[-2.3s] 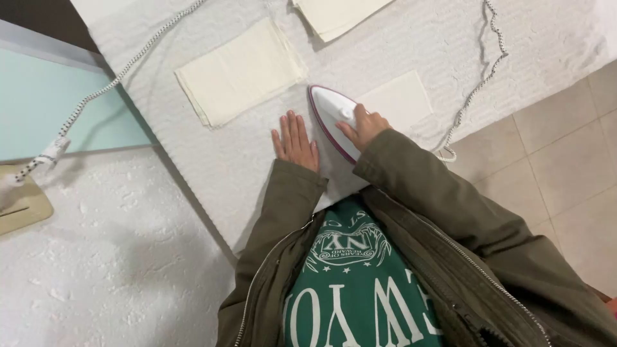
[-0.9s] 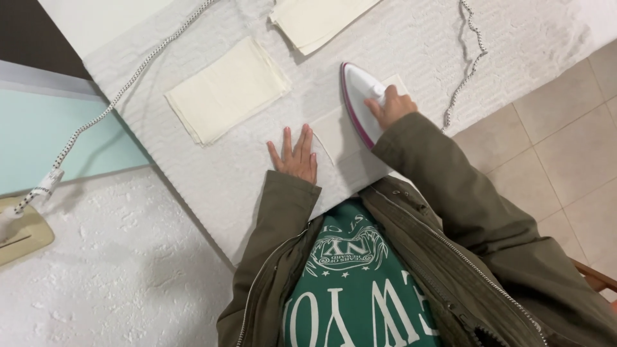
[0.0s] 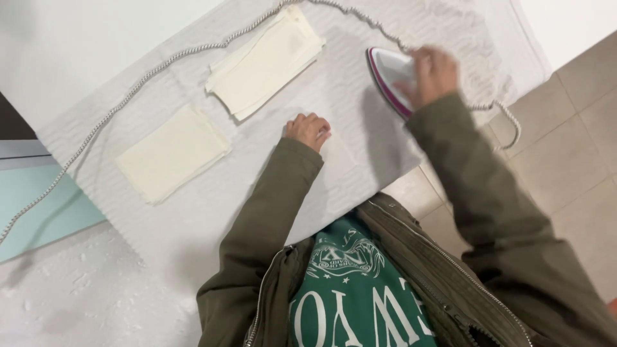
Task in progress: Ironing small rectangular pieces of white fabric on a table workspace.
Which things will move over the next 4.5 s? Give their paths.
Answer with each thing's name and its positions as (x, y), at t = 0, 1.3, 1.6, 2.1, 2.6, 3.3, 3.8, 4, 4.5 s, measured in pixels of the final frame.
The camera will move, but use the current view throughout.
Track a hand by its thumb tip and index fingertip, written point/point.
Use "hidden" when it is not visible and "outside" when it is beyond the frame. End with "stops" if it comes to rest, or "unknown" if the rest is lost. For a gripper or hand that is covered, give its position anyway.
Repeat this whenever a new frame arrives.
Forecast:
white and magenta iron: (407, 87) (394, 102) (394, 102) (394, 102) (394, 102) (394, 102) (401, 91) (408, 89) (354, 132)
white rectangular fabric piece: (326, 154) (285, 167) (290, 164) (295, 170) (305, 165) (305, 163) (294, 166) stops
left hand: (327, 133)/(327, 133) (280, 178)/(266, 162) (274, 176)/(264, 171) (262, 167)/(259, 162) (314, 146)/(314, 138) (313, 159)/(324, 131) (314, 153)/(327, 130) stops
right hand: (395, 82)/(412, 53) (266, 147)/(259, 142) (299, 139)/(293, 123) (342, 129)/(340, 123) (338, 132)/(336, 127) (342, 131)/(338, 127) (431, 75)/(456, 44) (431, 72)/(454, 56) (382, 136)/(397, 113)

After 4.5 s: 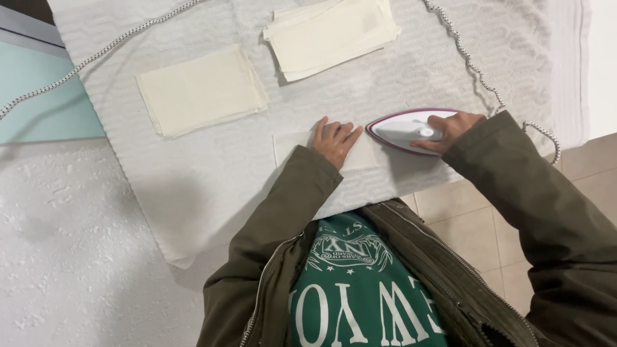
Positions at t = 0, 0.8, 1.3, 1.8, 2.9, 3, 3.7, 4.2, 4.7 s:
white and magenta iron: (419, 131) (401, 121) (390, 118) (381, 117) (359, 116) (358, 116) (347, 116) (330, 121) (312, 125)
left hand: (339, 141)/(360, 126) (333, 139)/(341, 127) (325, 139)/(332, 126) (313, 140)/(321, 125) (281, 136)/(283, 131) (279, 137)/(281, 131) (272, 142)/(280, 131) (270, 146)/(279, 134) (251, 147)/(242, 127)
right hand: (414, 146)/(432, 130) (400, 138)/(416, 120) (390, 135)/(404, 115) (379, 134)/(395, 115) (359, 135)/(376, 115) (358, 134)/(375, 115) (349, 134)/(368, 116) (332, 137)/(349, 117) (311, 138)/(329, 120)

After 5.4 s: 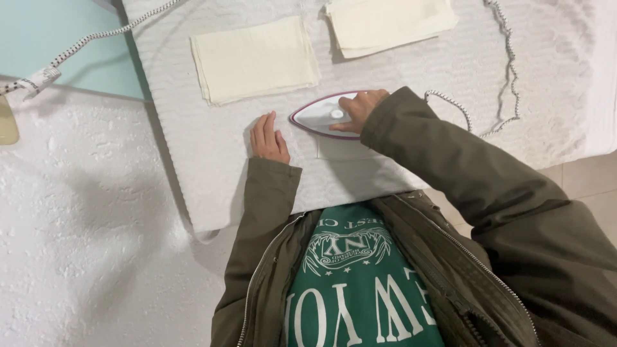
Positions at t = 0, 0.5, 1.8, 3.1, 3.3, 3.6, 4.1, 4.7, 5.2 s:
white and magenta iron: (340, 115) (343, 115) (341, 115) (396, 119) (404, 119) (412, 122) (437, 153) (408, 139) (405, 136)
left hand: (278, 131)/(273, 112) (278, 130)/(277, 114) (274, 132)/(276, 116) (308, 152)/(313, 126) (308, 153)/(312, 127) (307, 154)/(312, 127) (386, 184)/(386, 149) (382, 142)/(379, 111) (368, 141)/(363, 111)
right hand: (332, 130)/(350, 110) (367, 128)/(352, 102) (335, 125)/(357, 109) (397, 131)/(414, 117) (404, 130)/(422, 118) (413, 129)/(433, 120) (449, 160)/(459, 156) (415, 142)/(428, 145) (409, 136)/(421, 141)

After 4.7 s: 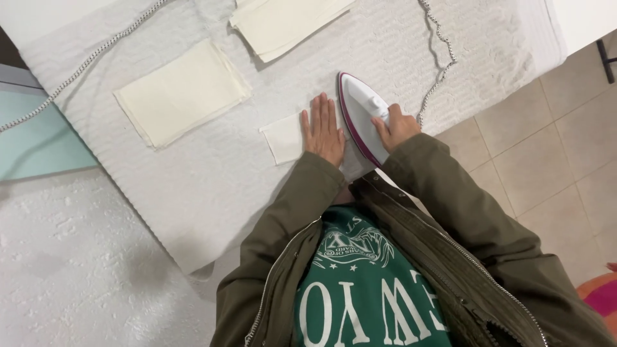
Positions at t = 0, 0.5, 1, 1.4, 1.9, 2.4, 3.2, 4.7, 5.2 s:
white and magenta iron: (367, 119) (360, 115) (346, 119) (322, 121) (307, 123) (311, 122) (300, 125) (296, 126) (293, 125)
left hand: (341, 129)/(328, 100) (327, 132)/(312, 104) (312, 133)/(296, 106) (291, 134)/(270, 109) (279, 138)/(258, 113) (278, 138)/(265, 111) (265, 144)/(250, 118) stops
right hand: (374, 120)/(390, 119) (365, 117)/(380, 118) (353, 120)/(366, 122) (333, 126)/(347, 125) (318, 130)/(332, 130) (315, 128)/(331, 128) (305, 130)/(321, 130) (299, 132)/(316, 131) (297, 130)/(314, 129)

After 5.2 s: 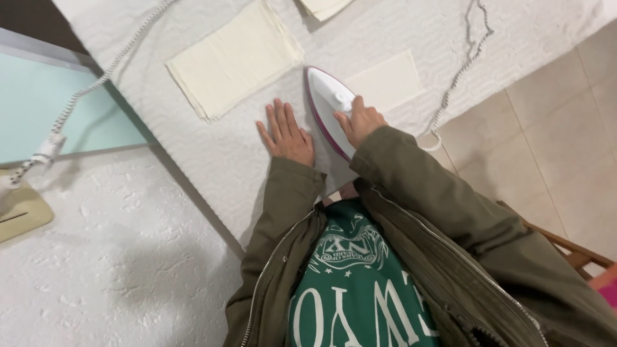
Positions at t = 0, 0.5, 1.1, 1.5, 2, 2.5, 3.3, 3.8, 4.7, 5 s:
white and magenta iron: (334, 111) (333, 110) (387, 97) (439, 76) (483, 39) (478, 27) (478, 27) (495, 38) (563, 27) (518, 49)
white rectangular fabric piece: (374, 89) (374, 89) (374, 89) (374, 89) (353, 98) (356, 90) outside stops
white rectangular fabric piece: (233, 60) (233, 60) (233, 60) (233, 60) (233, 60) (233, 60) (233, 60) (184, 50) (402, 46) (376, 83)
left hand: (301, 131)/(285, 104) (301, 130)/(284, 103) (341, 116)/(323, 89) (339, 118)/(324, 89) (306, 107)/(301, 100) (310, 93)/(303, 84) (226, 11)/(217, 7) (256, 27)/(249, 38) (390, 65)/(395, 39) (335, 113)/(335, 100)
right hand: (336, 113)/(354, 110) (338, 112)/(356, 111) (390, 98)/(405, 101) (441, 76)/(459, 76) (460, 40)/(469, 29) (377, 81)/(370, 66) outside (509, 44)/(545, 13) (567, 34)/(599, 27) (525, 55)/(549, 49)

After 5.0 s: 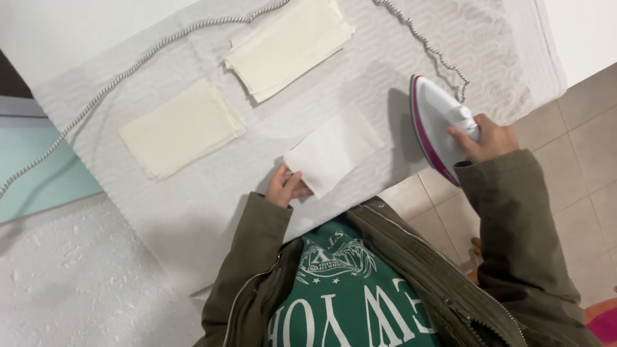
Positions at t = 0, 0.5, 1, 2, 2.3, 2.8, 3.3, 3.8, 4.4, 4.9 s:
white and magenta iron: (443, 127) (362, 143) (352, 134) (314, 163) (311, 164) (317, 167) (364, 124) (411, 96) stops
white rectangular fabric piece: (333, 152) (314, 163) (316, 158) (336, 137) (336, 137) (336, 137) (336, 137) (305, 171) (304, 155) (303, 156)
left hand: (300, 173)/(300, 161) (294, 184)/(277, 169) (294, 185)/(277, 167) (251, 176)/(246, 166) (252, 172)/(248, 163) (251, 174)/(247, 165) (271, 177)/(259, 169) (262, 185)/(252, 184) (259, 163)/(242, 147) (253, 158)/(251, 146)
right hand: (450, 131)/(468, 125) (370, 146)/(384, 143) (360, 135)/(375, 132) (319, 169)/(334, 163) (316, 171)/(330, 166) (324, 170)/(337, 164) (371, 124)/(390, 119) (349, 118)/(348, 101) (334, 123)/(339, 117) (334, 120)/(333, 113)

